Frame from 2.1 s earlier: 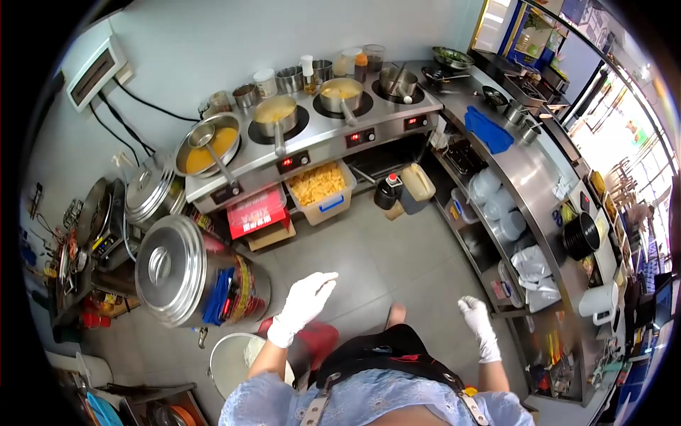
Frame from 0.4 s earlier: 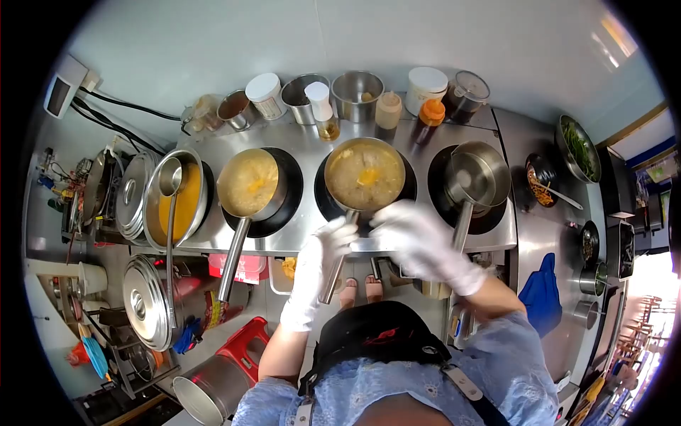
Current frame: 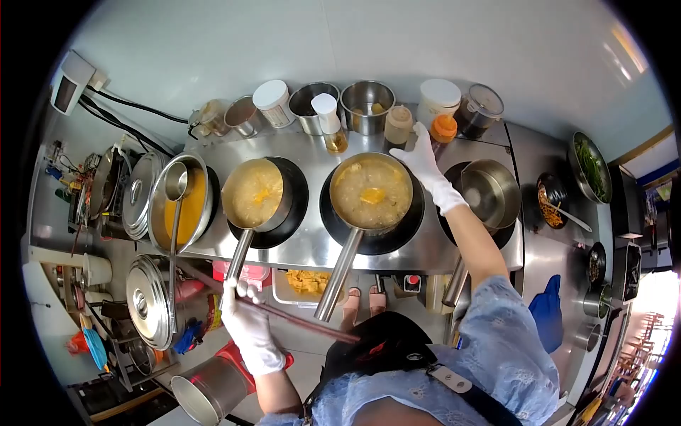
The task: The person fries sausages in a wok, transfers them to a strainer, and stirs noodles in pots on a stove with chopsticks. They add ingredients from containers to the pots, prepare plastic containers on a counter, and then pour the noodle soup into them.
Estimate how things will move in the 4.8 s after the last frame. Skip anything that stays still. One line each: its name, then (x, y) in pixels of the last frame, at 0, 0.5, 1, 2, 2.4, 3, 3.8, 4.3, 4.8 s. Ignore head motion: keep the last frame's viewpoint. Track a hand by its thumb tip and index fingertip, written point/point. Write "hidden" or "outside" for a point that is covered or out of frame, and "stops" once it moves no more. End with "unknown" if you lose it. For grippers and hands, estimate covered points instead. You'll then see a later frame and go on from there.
long brown wooden chopsticks: (266, 309) (245, 324) (231, 325) (185, 312) (182, 297) (210, 294) (224, 297) (229, 301) (240, 297)
squeeze bottle with beige cap: (397, 128) (396, 124) (432, 166) (294, 168) (342, 132) (391, 129) stops
red sauce squeeze bottle with orange cap: (441, 134) (441, 134) (441, 134) (441, 134) (441, 134) (441, 134) (434, 143) (434, 172) (454, 179)
left hand: (227, 280)/(235, 283) (220, 311)/(228, 312) (210, 310)/(217, 312) (175, 314)/(185, 318) (181, 295)/(191, 301) (210, 290)/(224, 297) (226, 291)/(239, 301) (229, 293)/(241, 300) (239, 287)/(252, 296)
right hand: (394, 150)/(416, 126) (392, 140)/(400, 113) (425, 170)/(415, 157) (281, 172)/(280, 166) (326, 140)/(339, 110) (385, 140)/(400, 123) (426, 153)/(440, 132) (425, 172)/(423, 164) (451, 183)/(446, 168)

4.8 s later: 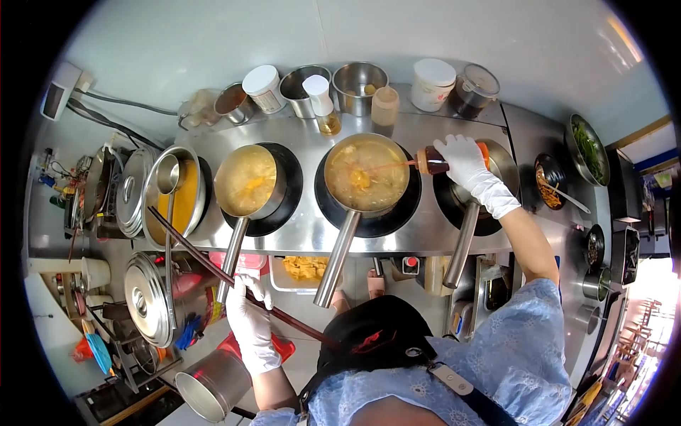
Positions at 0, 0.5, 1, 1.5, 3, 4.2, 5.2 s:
long brown wooden chopsticks: (236, 288) (234, 291) (247, 287) (312, 290) (431, 288) (445, 318) (493, 307)
red sauce squeeze bottle with orange cap: (451, 159) (432, 117) stops
handful of fried tofu skin pieces: hidden hidden hidden hidden (254, 228) (248, 179) (248, 179)
left hand: (234, 277)/(249, 285) (235, 284)/(250, 291) (222, 271)/(238, 273) (301, 305)/(306, 299) (236, 233)/(230, 223) (313, 261)/(304, 251) (355, 182)/(349, 162)
right hand: (448, 162)/(443, 147) (424, 119)/(439, 104) (367, 214)/(361, 185) (348, 349)/(338, 333) (477, 374)/(461, 358) (460, 386)/(458, 373) (529, 359)/(514, 338)

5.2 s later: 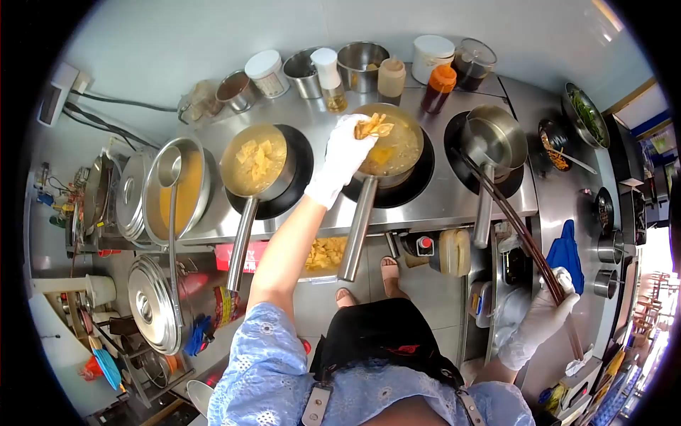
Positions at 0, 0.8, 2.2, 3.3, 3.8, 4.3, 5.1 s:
long brown wooden chopsticks: (532, 250) (220, 307) (154, 335) (264, 260) (261, 177) (253, 177) (259, 175)
oil spray bottle with white top: (329, 80) (329, 80) (312, 169) (314, 85) stops
handful of fried tofu skin pieces: (372, 127) (382, 143) stops
left hand: (374, 139)/(365, 120) (167, 307)/(175, 305) (140, 331)/(147, 333) (221, 238)/(232, 227) (218, 289)/(207, 281) (215, 302)/(214, 294) (280, 262)/(285, 260)
right hand: (577, 299)/(560, 280) (315, 104)/(333, 81) (260, 160)/(265, 144) (244, 251)/(232, 244) (252, 183)/(252, 173) (246, 181)/(246, 173) (253, 181)/(252, 175)

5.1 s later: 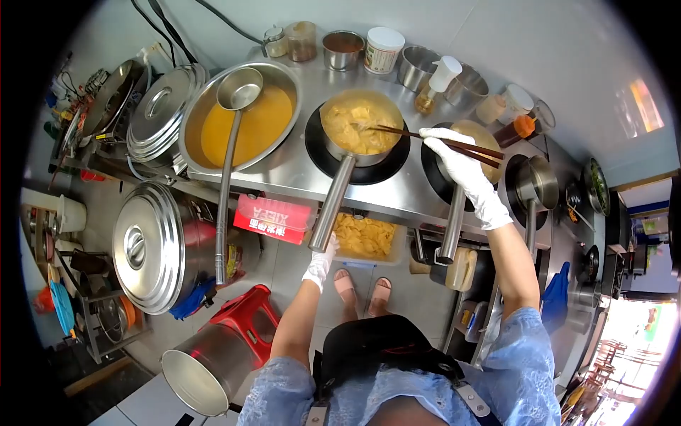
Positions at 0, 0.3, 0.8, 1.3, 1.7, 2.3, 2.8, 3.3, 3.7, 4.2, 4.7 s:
long brown wooden chopsticks: (438, 142) (443, 137) (474, 157) (551, 208) (539, 207) (543, 210) (557, 215) (550, 199) (552, 192) (542, 191) (551, 195)
left hand: (333, 234)/(334, 234) (335, 225)/(340, 227) (340, 212)/(341, 217) (335, 219)/(339, 222) (378, 245)/(379, 248) (432, 240)/(427, 241) (436, 234)/(430, 236) (375, 280)/(371, 280) (366, 288)/(365, 289) (359, 291)/(359, 294) (359, 292)/(359, 295)
right hand: (431, 143)/(426, 137) (433, 139)/(429, 130) (496, 157)/(481, 150) (552, 208)/(550, 201) (535, 203)/(533, 197) (539, 208)/(537, 202) (554, 215)/(552, 209) (549, 196)/(546, 191) (547, 190)/(544, 186) (540, 185)/(537, 182) (549, 194)/(546, 191)

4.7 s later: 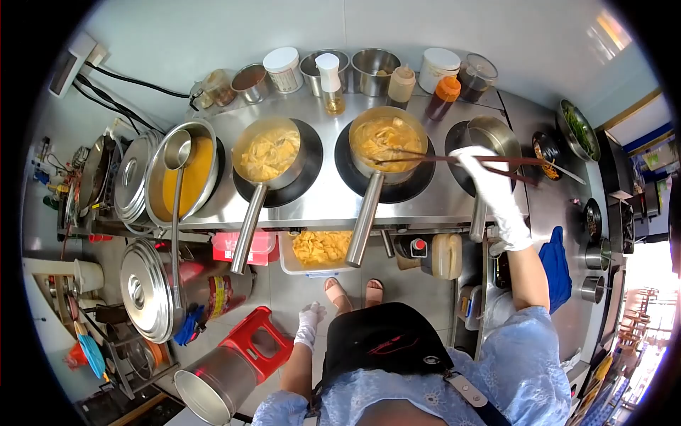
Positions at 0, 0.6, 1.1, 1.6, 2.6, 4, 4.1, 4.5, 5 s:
long brown wooden chopsticks: (463, 160) (439, 148) (454, 160) (487, 159) (622, 171) (634, 165) (636, 164) (644, 164) (592, 131)
bunch of leafy greens: hidden hidden hidden hidden hidden (607, 127) (610, 125) (612, 114) (473, 64)
left hand: (315, 302)/(319, 304) (314, 314)/(318, 317) (311, 325)/(316, 328) (312, 326)/(316, 330) (374, 298)/(367, 300) (392, 306)/(392, 309) (388, 312)/(387, 314) (392, 309)/(386, 314) (371, 313)/(368, 316)
right hand: (459, 160)/(455, 157) (436, 145)/(435, 142) (450, 157)/(449, 154) (483, 157)/(478, 155) (621, 167)/(621, 165) (635, 161)/(634, 157) (638, 161)/(637, 158) (647, 165)/(645, 160) (614, 150)/(604, 141)

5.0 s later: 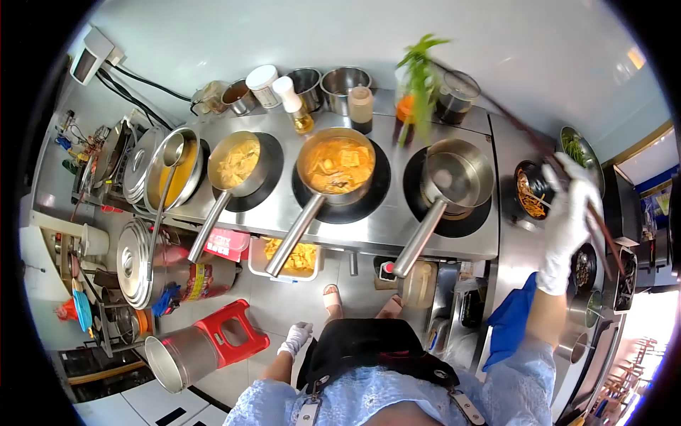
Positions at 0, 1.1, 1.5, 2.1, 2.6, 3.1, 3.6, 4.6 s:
long brown wooden chopsticks: (548, 152) (353, 185) (363, 183) (218, 159) (240, 173) (575, 252) (614, 188) (568, 116)
bunch of leafy greens: (420, 80) (344, 163) stops
sprig of leafy greens: hidden hidden (313, 126) (217, 120) (236, 157) (244, 154) stops
left hand: (311, 323)/(311, 327) (267, 324)/(269, 327) (267, 329)/(269, 332) (261, 326)/(264, 329) (256, 337)/(259, 341) (273, 313)/(275, 317) (367, 305)/(367, 308) (298, 335)/(297, 342)
right hand: (583, 180)/(568, 166) (346, 186)/(343, 181) (369, 187)/(363, 180) (218, 164)/(217, 158) (235, 175)/(233, 172) (572, 220)/(568, 207) (617, 182)/(616, 180) (602, 151)/(588, 135)

